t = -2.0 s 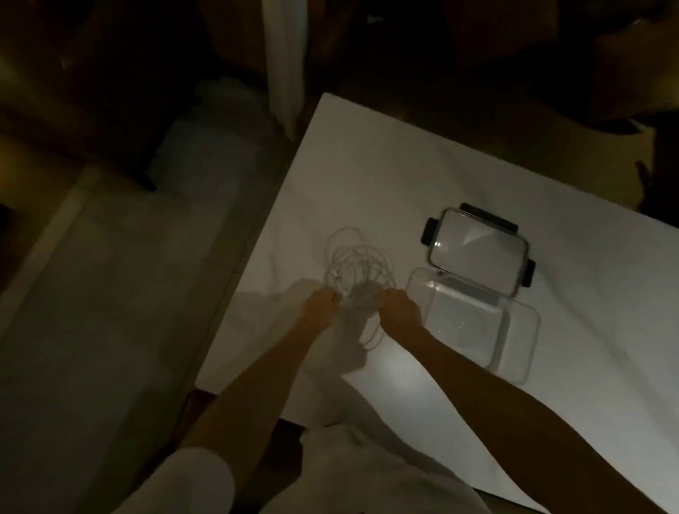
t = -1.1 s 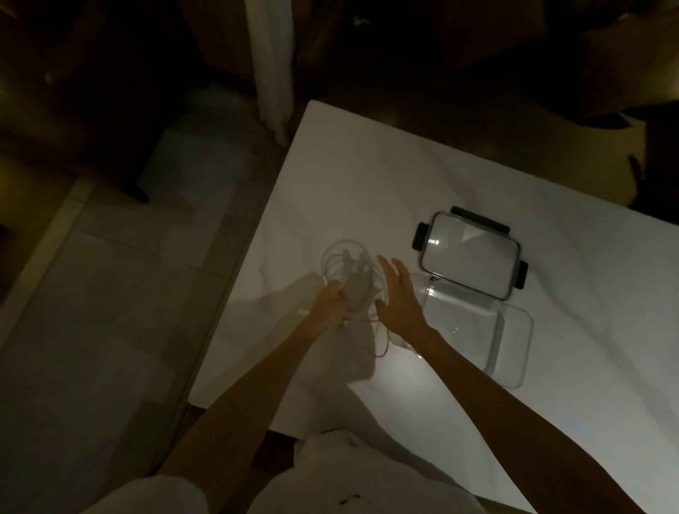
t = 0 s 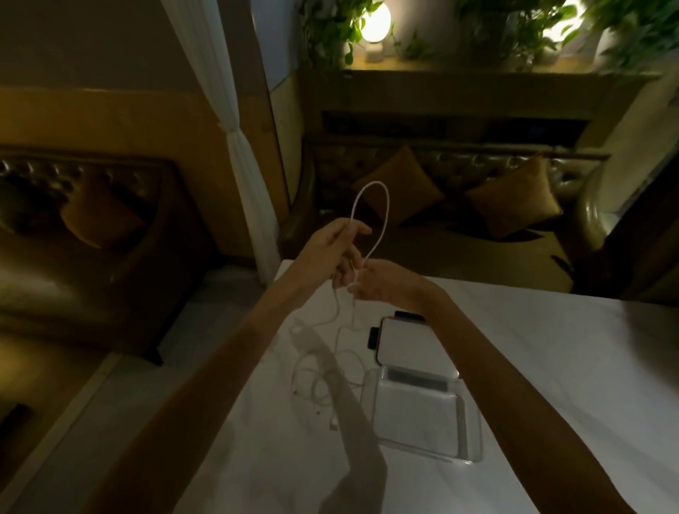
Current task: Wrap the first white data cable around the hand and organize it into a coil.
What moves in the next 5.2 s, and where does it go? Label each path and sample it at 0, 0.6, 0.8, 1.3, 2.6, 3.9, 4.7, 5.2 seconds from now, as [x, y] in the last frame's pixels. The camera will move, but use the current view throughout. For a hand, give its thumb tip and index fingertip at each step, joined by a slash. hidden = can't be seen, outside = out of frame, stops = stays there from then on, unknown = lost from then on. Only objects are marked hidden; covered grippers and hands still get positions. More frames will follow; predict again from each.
white data cable: [363, 238] [389, 219] [377, 228] [389, 226] [446, 184] [442, 144] [494, 152] [503, 168]
left hand: [354, 226]/[368, 233] [377, 276]/[380, 261] [346, 260]/[354, 249] [390, 213]/[412, 213] [439, 110]/[493, 178] [425, 62]/[487, 126] [495, 37]/[564, 142] [510, 82]/[551, 175]
right hand: [349, 284]/[343, 272] [389, 199]/[378, 195] [393, 204]/[378, 206] [410, 187]/[389, 200] [471, 135]/[461, 134] [429, 159]/[418, 172] [461, 170]/[453, 149] [536, 92]/[528, 91]

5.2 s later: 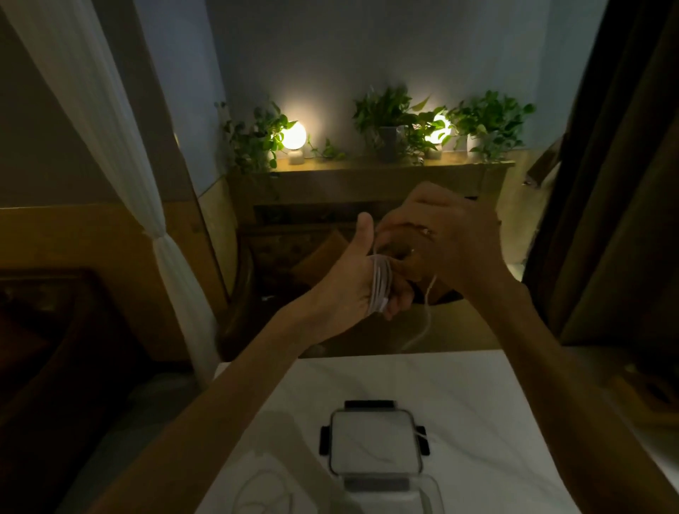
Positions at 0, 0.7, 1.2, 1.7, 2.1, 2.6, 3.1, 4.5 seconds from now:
white data cable: [380, 284] [358, 282] [351, 228] [413, 290] [341, 242] [384, 288] [383, 269] [396, 328]
left hand: [367, 218]/[420, 285] [337, 216]/[394, 270] [307, 194]/[376, 193] [397, 215]/[459, 288] [312, 197]/[368, 210] [374, 231]/[420, 281] [361, 204]/[431, 247] [396, 263]/[438, 327]
right hand: [389, 224]/[386, 221] [363, 321]/[353, 319] [390, 319]/[372, 314] [419, 214]/[409, 212] [361, 313]/[350, 313] [411, 262]/[407, 248] [381, 289]/[377, 307] [396, 275]/[389, 277]

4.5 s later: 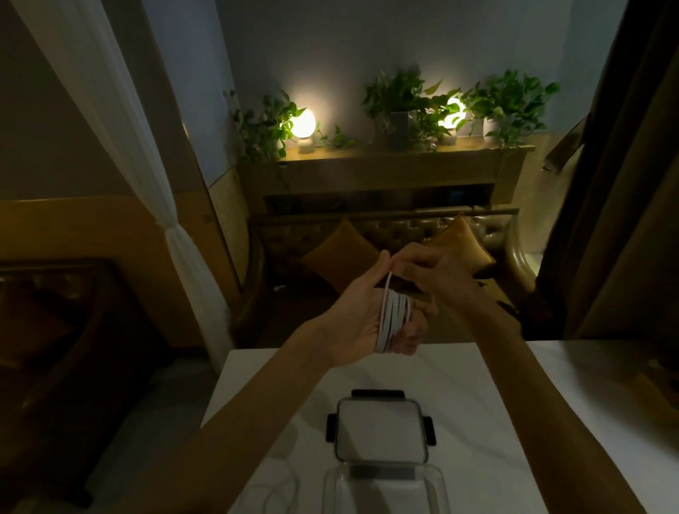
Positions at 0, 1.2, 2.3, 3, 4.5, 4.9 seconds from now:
white data cable: [393, 318] [386, 320] [412, 296] [412, 275] [398, 278] [357, 275]
left hand: [393, 252]/[436, 317] [382, 255]/[434, 306] [430, 312]/[427, 317] [424, 286]/[425, 285] [380, 262]/[398, 263] [346, 252]/[373, 254]
right hand: [394, 263]/[387, 265] [390, 276]/[382, 277] [420, 271]/[393, 276] [411, 250]/[405, 261] [413, 242]/[389, 234] [372, 246]/[360, 255]

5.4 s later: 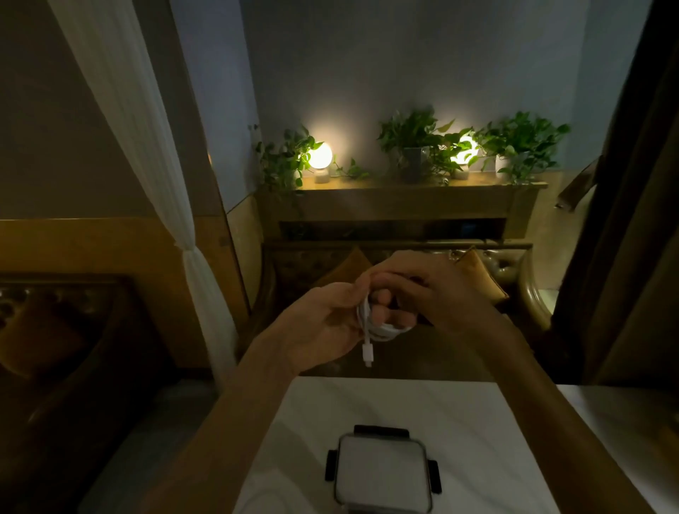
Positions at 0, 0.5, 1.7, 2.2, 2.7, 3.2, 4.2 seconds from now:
white data cable: [380, 320] [361, 266] [359, 293] [353, 271] [383, 300] [377, 304] [379, 307]
left hand: [369, 282]/[396, 294] [348, 270]/[366, 268] [341, 279]/[359, 279] [328, 264]/[354, 270] [361, 279]/[380, 278] [361, 288]/[371, 290] [371, 300]/[391, 305]
right hand: [380, 273]/[360, 277] [388, 293]/[364, 292] [360, 303]/[378, 272] [420, 286]/[423, 272] [387, 299]/[370, 292] [379, 309]/[387, 285] [398, 294]/[413, 268]

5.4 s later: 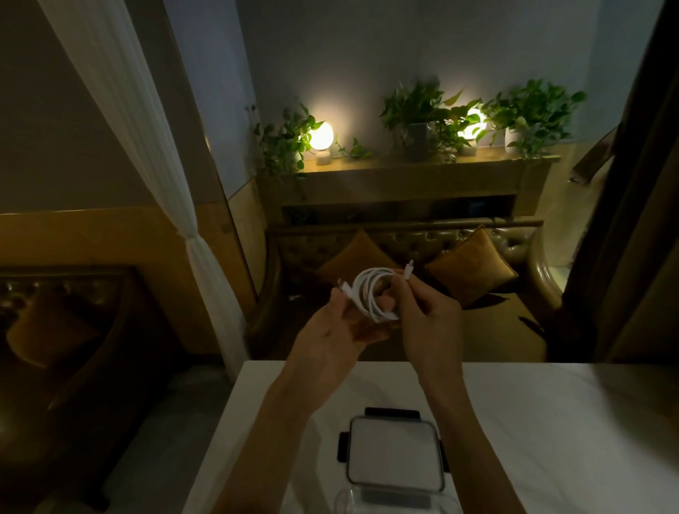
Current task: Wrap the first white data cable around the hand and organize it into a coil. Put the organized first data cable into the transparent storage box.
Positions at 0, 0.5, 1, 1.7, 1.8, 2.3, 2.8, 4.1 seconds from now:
white data cable: [377, 294] [368, 307] [372, 311] [357, 315] [358, 317] [366, 318] [355, 331] [377, 509]
left hand: [341, 291]/[375, 288] [370, 302]/[370, 297] [345, 298]/[371, 302] [331, 296]/[346, 288] [325, 290]/[335, 283] [342, 288]/[354, 282] [320, 309]/[336, 303] [362, 500]/[370, 492]
right hand: [402, 280]/[385, 275] [386, 293]/[380, 278] [395, 297]/[387, 282] [391, 298]/[373, 290] [393, 301]/[373, 294] [390, 297]/[371, 287] [390, 307]/[370, 301] [390, 505]/[388, 504]

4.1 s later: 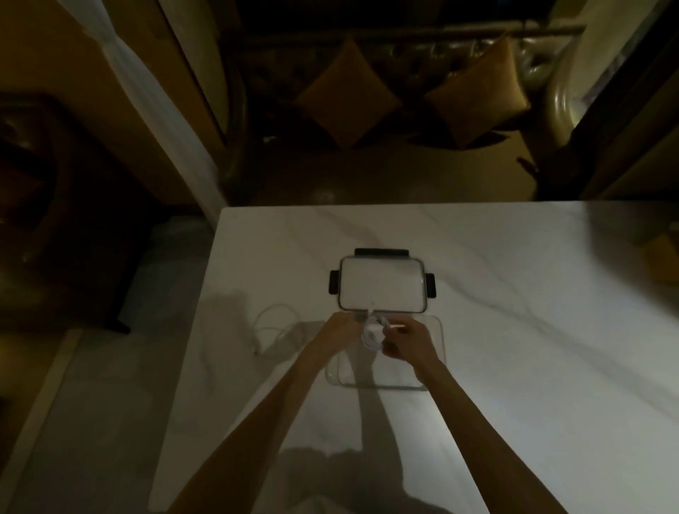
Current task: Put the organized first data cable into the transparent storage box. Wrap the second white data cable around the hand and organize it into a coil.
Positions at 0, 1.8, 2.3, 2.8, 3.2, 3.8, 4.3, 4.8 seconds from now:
white data cable: [373, 333] hidden [290, 361] hidden hidden hidden hidden hidden
white data cable: [278, 331] [257, 311] [294, 149] outside outside outside outside [581, 54]
left hand: [357, 325]/[366, 320] [246, 294]/[245, 310] outside/[377, 18] outside outside outside outside outside/[676, 71]
right hand: [384, 328]/[381, 327] [237, 297]/[245, 310] unknown

